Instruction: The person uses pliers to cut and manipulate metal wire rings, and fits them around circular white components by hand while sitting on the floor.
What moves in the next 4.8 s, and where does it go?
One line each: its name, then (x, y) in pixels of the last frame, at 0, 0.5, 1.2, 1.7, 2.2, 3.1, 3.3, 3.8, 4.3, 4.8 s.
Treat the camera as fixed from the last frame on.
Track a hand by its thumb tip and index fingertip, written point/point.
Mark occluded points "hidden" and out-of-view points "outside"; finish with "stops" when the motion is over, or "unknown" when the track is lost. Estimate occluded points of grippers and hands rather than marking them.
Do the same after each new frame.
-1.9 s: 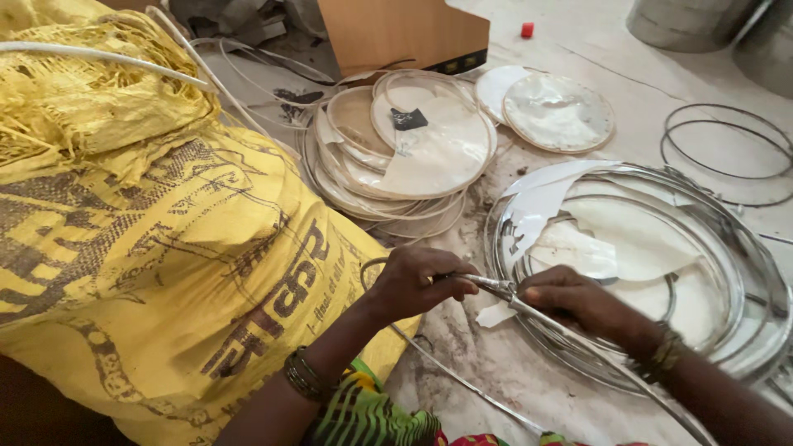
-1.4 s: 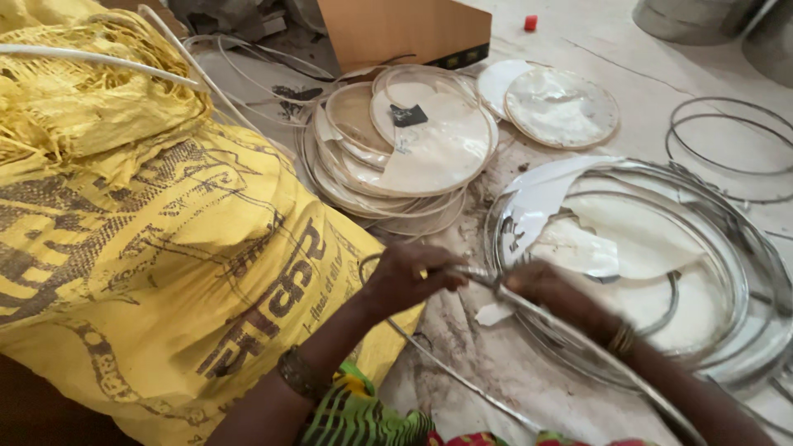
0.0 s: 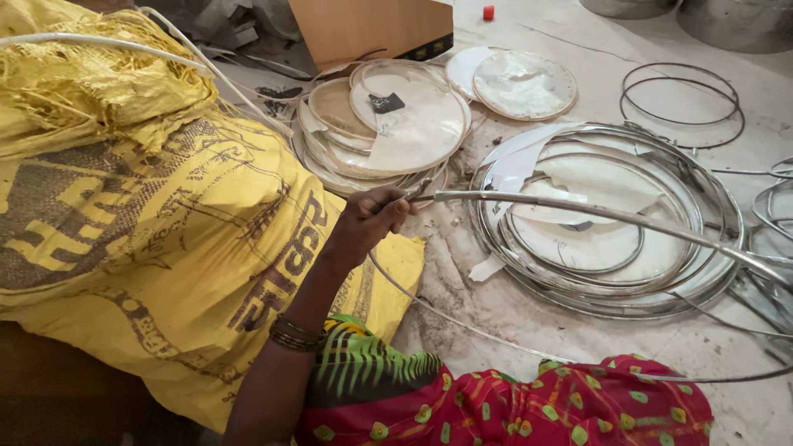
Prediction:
metal wire ring with silver rim strip: (570, 279) (572, 282) (486, 252) (475, 252) (460, 244) (564, 291) (557, 234) (518, 122) (529, 127) (612, 153)
green-handled screwdriver: (747, 240) (772, 266) (490, 242) (476, 238) (464, 240) hidden hidden (659, 306) (616, 309) (609, 306)
left hand: (405, 203)/(411, 209) (393, 208)/(402, 214) (406, 236)/(412, 241) (411, 238)/(418, 241) (414, 236)/(424, 236) (403, 214)/(413, 219) (399, 185)/(408, 192) (433, 157)/(446, 171) (426, 145)/(440, 159) (443, 151)/(457, 172)

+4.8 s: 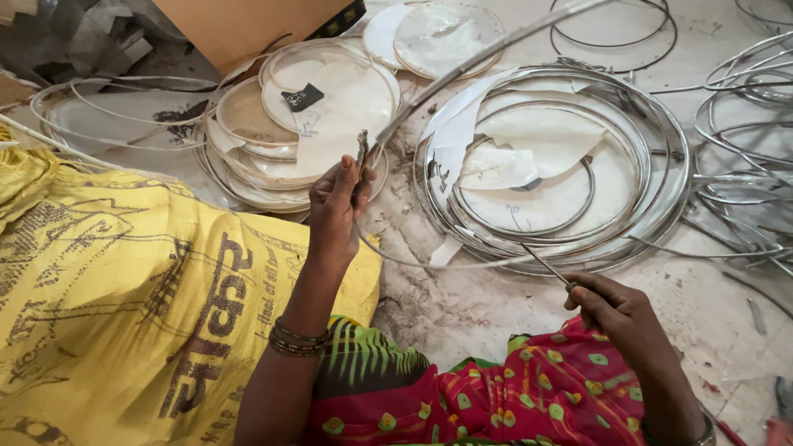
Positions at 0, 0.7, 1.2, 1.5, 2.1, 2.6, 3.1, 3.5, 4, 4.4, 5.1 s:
metal wire ring with silver rim strip: (533, 124) (535, 106) (447, 164) (437, 179) (425, 174) (442, 180) (433, 162) (371, 135) (330, 142) (344, 143) (330, 136)
green-handled screwdriver: (564, 280) (548, 261) (558, 267) (555, 288) (578, 312) outside outside outside outside hidden hidden
red-handled pliers: hidden outside outside outside outside outside outside (774, 403) (706, 344) (454, 309) (367, 267)
left hand: (347, 160)/(371, 178) (446, 188)/(459, 184) (464, 229)/(479, 218) (375, 193)/(383, 188) (346, 152)/(368, 158) (367, 148)/(372, 145) (377, 153)/(386, 141) (342, 119)/(358, 104) (266, 126)/(283, 102) (331, 144)/(346, 137) (341, 144)/(354, 141)
right hand: (579, 294)/(567, 278) (525, 276)/(530, 273) (524, 266)/(538, 271) (523, 289)/(537, 294) (556, 306)/(566, 307) outside (763, 414)/outside (745, 428)/(764, 424) (760, 360)/(746, 351) (503, 322)/(468, 298) (442, 298)/(422, 303)

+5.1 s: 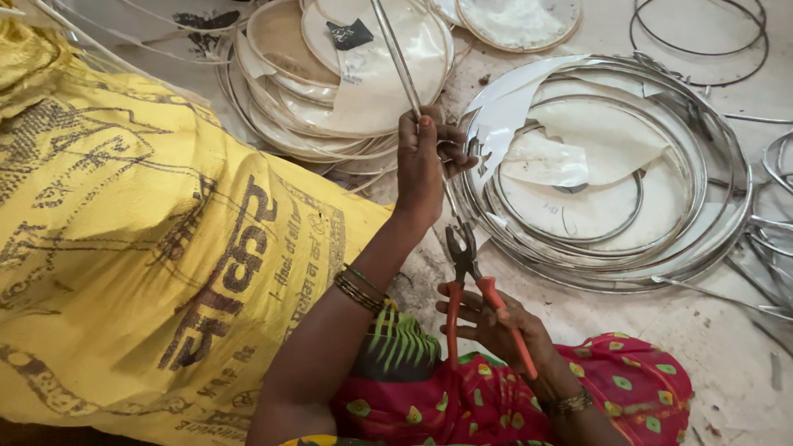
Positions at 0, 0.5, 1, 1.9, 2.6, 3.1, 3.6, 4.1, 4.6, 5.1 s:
metal wire ring with silver rim strip: (415, 105) (419, 106) (418, 101) (417, 104) (440, 125) (431, 151) (428, 177) (426, 187) (432, 181) (415, 121)
red-handled pliers: (475, 291) (473, 289) (470, 284) (525, 321) (508, 355) (486, 357) (478, 344) (471, 316) (479, 301) (493, 261)
left hand: (426, 118)/(439, 117) (427, 112)/(441, 110) (427, 110)/(444, 109) (404, 51)/(395, 53) (455, 163)/(473, 173) (431, 200)/(453, 209) (435, 217)/(456, 226) (435, 216)/(456, 226) (436, 215)/(458, 226) (406, 126)/(418, 120)
right hand: (500, 312)/(473, 309) (478, 312)/(456, 272) (472, 310)/(452, 265) (492, 346)/(463, 315) (483, 360)/(451, 318) (474, 386)/(447, 350) (483, 388)/(459, 359) (484, 377)/(453, 344) (479, 350)/(454, 324) (480, 317)/(445, 285)

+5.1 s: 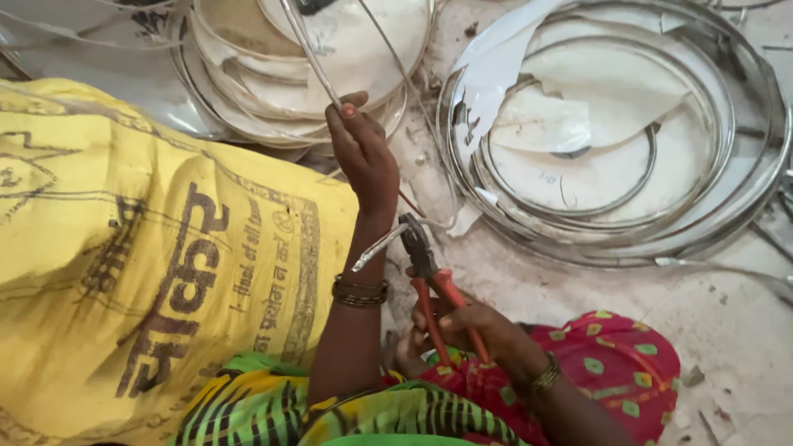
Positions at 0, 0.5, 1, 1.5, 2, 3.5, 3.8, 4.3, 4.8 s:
metal wire ring with silver rim strip: (365, 99) (379, 64) (375, 67) (404, 110) (428, 86) (440, 191) (452, 287) (445, 294) (437, 282)
red-handled pliers: (432, 280) (433, 250) (450, 330) (458, 303) (468, 283) (637, 330) (791, 381) outside (737, 241)
left hand: (354, 106)/(370, 98) (368, 49)/(371, 44) outside (415, 125)/(438, 118) (437, 91)/(464, 91) (519, 166)/(481, 134) (569, 231)/(505, 213) (561, 239)/(499, 229) (535, 222)/(479, 216)
right hand: (447, 320)/(414, 282) (434, 281)/(418, 255) (453, 376)/(434, 343) (457, 347)/(438, 297) (467, 314)/(442, 264) (621, 359)/(599, 302) (748, 409)/(758, 330) (778, 265)/outside (749, 268)/(747, 241)

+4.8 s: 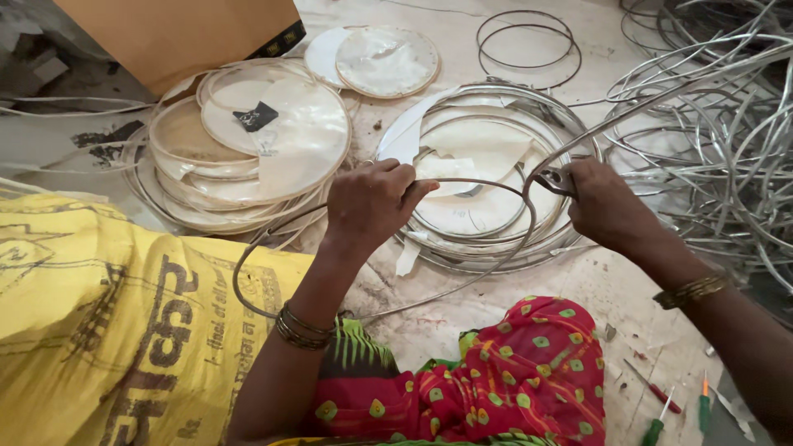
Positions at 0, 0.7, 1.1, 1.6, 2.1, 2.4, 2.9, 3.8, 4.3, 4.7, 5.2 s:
metal wire ring with silver rim strip: (387, 248) (388, 251) (410, 237) (410, 210) (378, 227) (363, 239) (374, 234) (390, 242) (358, 232) (358, 234) (378, 224)
red-handled pliers: (564, 183) (569, 206) (640, 294) (696, 295) (632, 223) (622, 220) (567, 239) (721, 304) (548, 213) (540, 224) (613, 275)
left hand: (435, 185)/(401, 194) (471, 215)/(441, 201) (533, 262)/(500, 256) (428, 207)/(390, 208) (420, 193)/(379, 192) (420, 195)/(382, 194) (439, 203)/(403, 193) (375, 234)/(342, 232) (373, 201)/(332, 205) (382, 195)/(352, 195) (487, 275)/(482, 272)
right hand: (577, 197)/(568, 181) (575, 214)/(565, 204) (622, 298)/(620, 287) (694, 302)/(686, 284) (604, 237)/(596, 213) (594, 243)/(585, 195) (574, 255)/(573, 247) (676, 302)/(685, 275) (539, 233)/(532, 210) (547, 232)/(540, 227) (580, 281)/(573, 266)

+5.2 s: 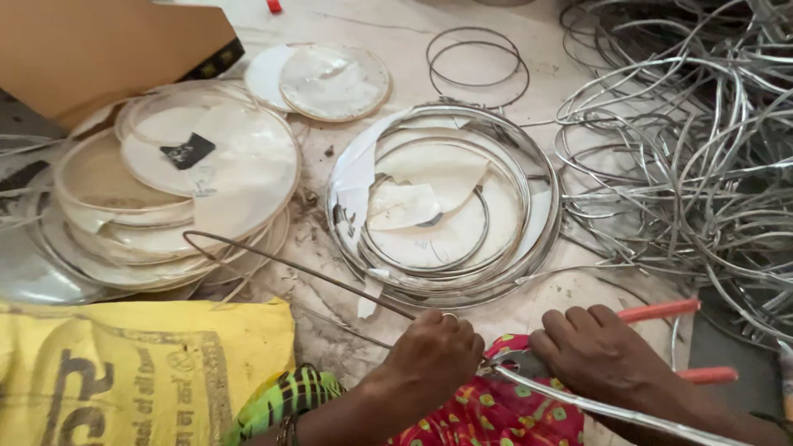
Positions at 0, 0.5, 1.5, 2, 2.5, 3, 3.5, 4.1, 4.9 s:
metal wire ring with silver rim strip: (335, 297) (346, 271) (307, 353) (305, 365) (292, 281) (330, 312) (325, 292) (213, 229) (212, 224)
red-handled pliers: (595, 353) (614, 348) (548, 323) (565, 345) (499, 362) (549, 349) (563, 318) (356, 342) (359, 336)
left hand: (460, 351)/(454, 348) (469, 327)/(453, 328) (396, 346)/(355, 347) (387, 307)/(326, 310) (427, 268)/(386, 223) (375, 284)/(402, 267) (322, 258)/(381, 221) (262, 230)/(261, 216) (263, 223)/(260, 216)
right hand: (560, 358)/(552, 342) (574, 367)/(579, 359) (524, 329)/(515, 313) (563, 356)/(573, 354) (491, 376)/(509, 377) (522, 351)/(530, 350) (533, 326)/(546, 323) (362, 360)/(364, 343) (368, 365)/(369, 346)

